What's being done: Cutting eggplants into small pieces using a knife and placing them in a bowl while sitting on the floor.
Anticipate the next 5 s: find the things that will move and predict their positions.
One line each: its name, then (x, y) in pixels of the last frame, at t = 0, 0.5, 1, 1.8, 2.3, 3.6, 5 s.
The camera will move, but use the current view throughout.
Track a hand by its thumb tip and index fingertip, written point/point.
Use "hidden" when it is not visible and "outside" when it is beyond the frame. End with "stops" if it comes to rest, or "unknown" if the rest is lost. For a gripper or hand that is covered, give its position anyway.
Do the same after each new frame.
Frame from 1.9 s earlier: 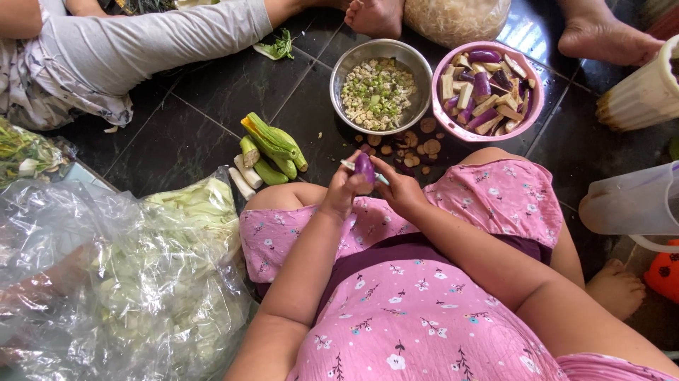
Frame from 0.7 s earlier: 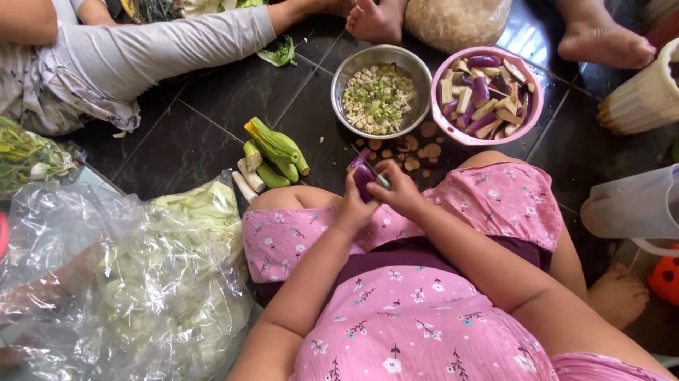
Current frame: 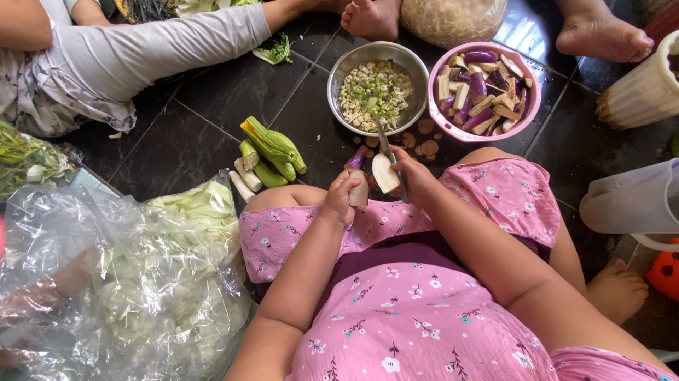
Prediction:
small knife with teal handle: (386, 146) (380, 157) (364, 181) (364, 183) (366, 184) (357, 169) (461, 106)
thick purple eggplant piece: (360, 190) (362, 189) (344, 168) (348, 170) (348, 170) (354, 175) (350, 191)
left hand: (359, 180)/(360, 174) (371, 176)/(361, 173) (340, 163)/(333, 162) (345, 165)/(335, 158) (343, 167)/(335, 161) (374, 179)/(357, 170) (349, 179)/(353, 175)
right hand: (391, 167)/(379, 145) (379, 170)/(378, 153) (375, 183)/(361, 165) (372, 184)/(359, 169) (372, 188)/(360, 167) (373, 180)/(361, 157) (445, 112)/(449, 113)

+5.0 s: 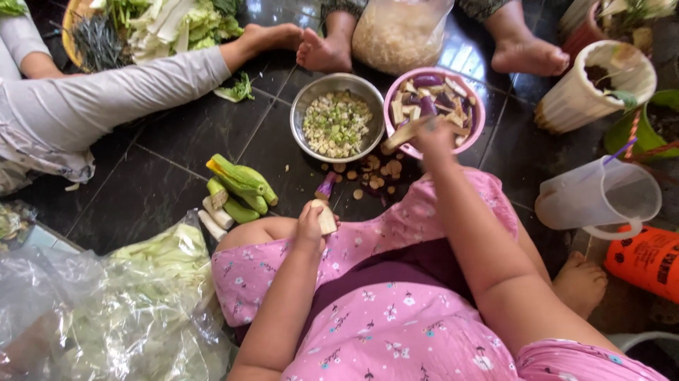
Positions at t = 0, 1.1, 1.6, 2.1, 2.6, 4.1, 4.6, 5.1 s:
small knife with teal handle: (416, 126) (428, 151) (343, 212) stops
thick purple eggplant piece: (324, 217) (327, 202) (321, 196) (325, 198) (326, 199) (331, 204) stops
left hand: (321, 205)/(324, 201) (325, 198)/(314, 189) (320, 194)/(309, 187) (321, 198)/(310, 188) (322, 200)/(312, 190) (327, 205)/(321, 195) (330, 204)/(324, 196) (330, 205)/(327, 196)
right hand: (402, 133)/(406, 134) (434, 140)/(420, 155) (351, 218)/(343, 195) (350, 218)/(338, 199) (348, 218)/(339, 199) (345, 221)/(337, 199) stops

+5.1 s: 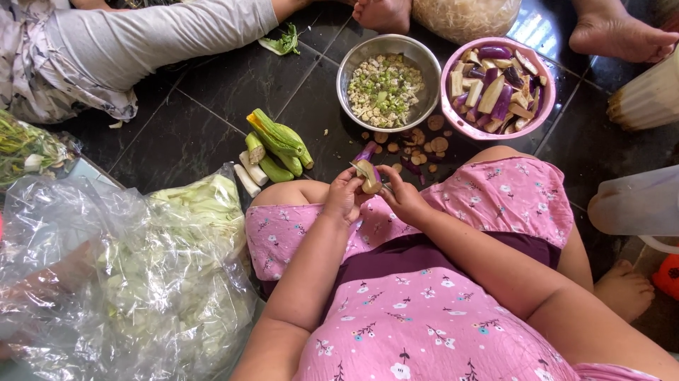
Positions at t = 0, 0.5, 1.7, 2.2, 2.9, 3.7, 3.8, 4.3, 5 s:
small knife with teal handle: (379, 185) (367, 179) (380, 165) (525, 48) (565, 154) (594, 186) (629, 200) (658, 187) (541, 176)
thick purple eggplant piece: (367, 177) (365, 175) (382, 190) (493, 66) hidden hidden hidden hidden hidden
left hand: (366, 176)/(365, 166) (379, 177)/(373, 180) (399, 208)/(380, 184) (382, 185)/(372, 171) (395, 195)/(392, 184) (409, 226)/(407, 221) (408, 229)/(408, 220) (418, 247)/(424, 228) (374, 165)/(355, 148)
right hand: (378, 191)/(375, 166) (379, 192)/(375, 167) (380, 185)/(384, 176) (504, 54)/(508, 58) (539, 166)/(546, 153) (577, 209)/(603, 168) (606, 216)/(643, 178) (636, 215)/(668, 188) (531, 193)/(572, 158)

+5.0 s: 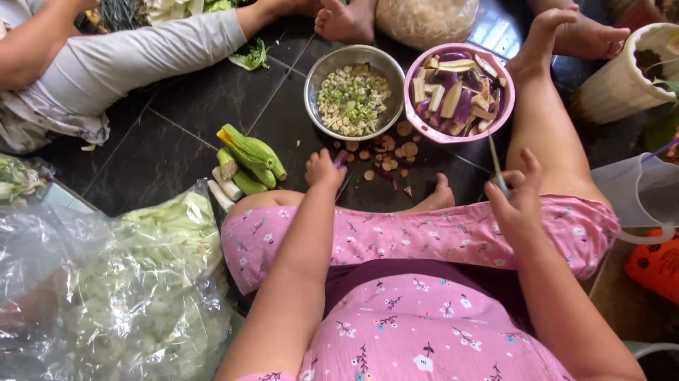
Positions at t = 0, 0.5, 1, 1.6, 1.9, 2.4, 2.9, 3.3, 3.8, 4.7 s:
small knife with teal handle: (498, 169) (418, 166) (396, 184) (391, 173) (392, 173) (391, 176) (390, 176) (391, 179) (390, 182) (391, 185)
narrow purple eggplant piece: (341, 159) (371, 168) (375, 173) (374, 163) (373, 161) (370, 161) (375, 165) (374, 164) (378, 169) (383, 170)
left hand: (346, 169)/(327, 154) (376, 181)/(372, 164) (373, 166)/(367, 163) (379, 166)/(364, 159) (380, 168)/(363, 154) (379, 171)/(356, 151) (386, 181)/(365, 157) (381, 174)/(361, 154) (382, 176)/(370, 161) (384, 181)/(375, 156)
right hand: (490, 186)/(525, 151) (425, 186)/(426, 159) (405, 192)/(394, 172) (399, 176)/(388, 157) (396, 177)/(387, 156) (395, 182)/(387, 164) (391, 180)/(387, 168) (394, 185)/(391, 165) (393, 186)/(389, 168) (390, 184)/(386, 157)

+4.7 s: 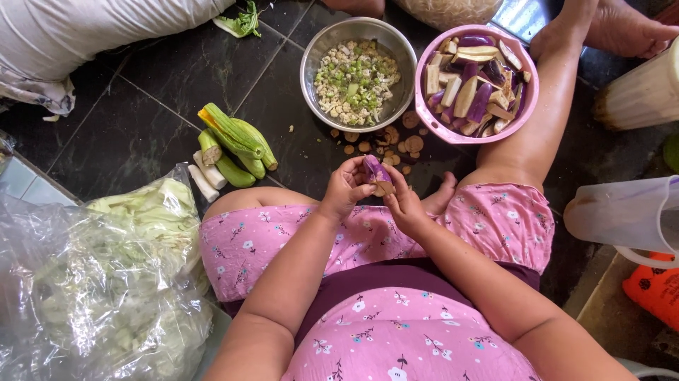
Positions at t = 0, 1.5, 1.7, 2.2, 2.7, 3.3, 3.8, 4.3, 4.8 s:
small knife with teal handle: (385, 193) (378, 173) (385, 171) (400, 167) (416, 157) (409, 154) (384, 185) stops
narrow purple eggplant piece: (378, 175) (375, 178) (382, 185) (379, 189) (395, 185) (369, 175) (359, 168) stops
left hand: (378, 187)/(371, 157) (387, 187)/(378, 184) (396, 206)/(389, 200) (396, 210)/(379, 175) (385, 185)/(374, 182) (380, 180)/(369, 166) (372, 168)/(354, 146) stops
right hand: (385, 192)/(382, 161) (385, 188)/(386, 150) (416, 168)/(429, 134) (384, 186)/(399, 152) (406, 173)/(410, 143) (414, 167)/(412, 147) (391, 191)/(381, 170) stops

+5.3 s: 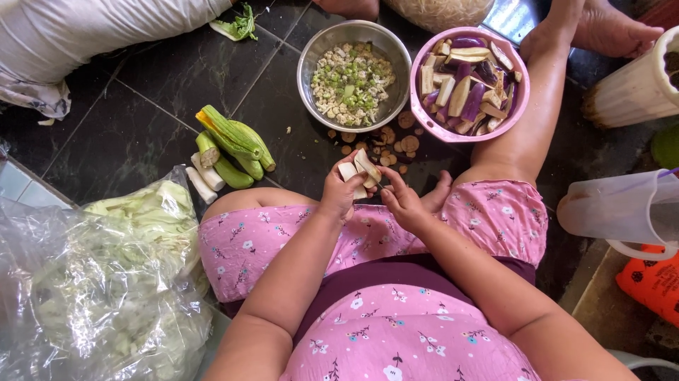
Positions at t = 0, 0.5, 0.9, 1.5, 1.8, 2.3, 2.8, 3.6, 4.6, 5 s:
small knife with teal handle: (377, 183) (378, 184) (379, 181) (379, 177) (379, 176) (388, 168) (466, 97) (513, 69) (374, 187) (374, 186)
narrow purple eggplant piece: (360, 171) (362, 173) (364, 177) (367, 181) (368, 181) (369, 189) (363, 184) (356, 177) (357, 169) (356, 169)
left hand: (369, 174)/(357, 149) (370, 177)/(360, 152) (373, 179)/(363, 155) (380, 184)/(370, 156) (380, 185)/(372, 157) (383, 191)/(377, 164) (373, 183)/(363, 164) (353, 168)/(354, 157) (354, 164)/(343, 156) (353, 165)/(342, 158)
right hand: (384, 191)/(378, 168) (381, 191)/(376, 165) (381, 189)/(378, 161) (383, 183)/(375, 154) (382, 183)/(376, 154) (388, 179)/(384, 156) (493, 91)/(461, 108) (490, 86)/(510, 66) (385, 197)/(374, 174) (382, 194)/(374, 172)

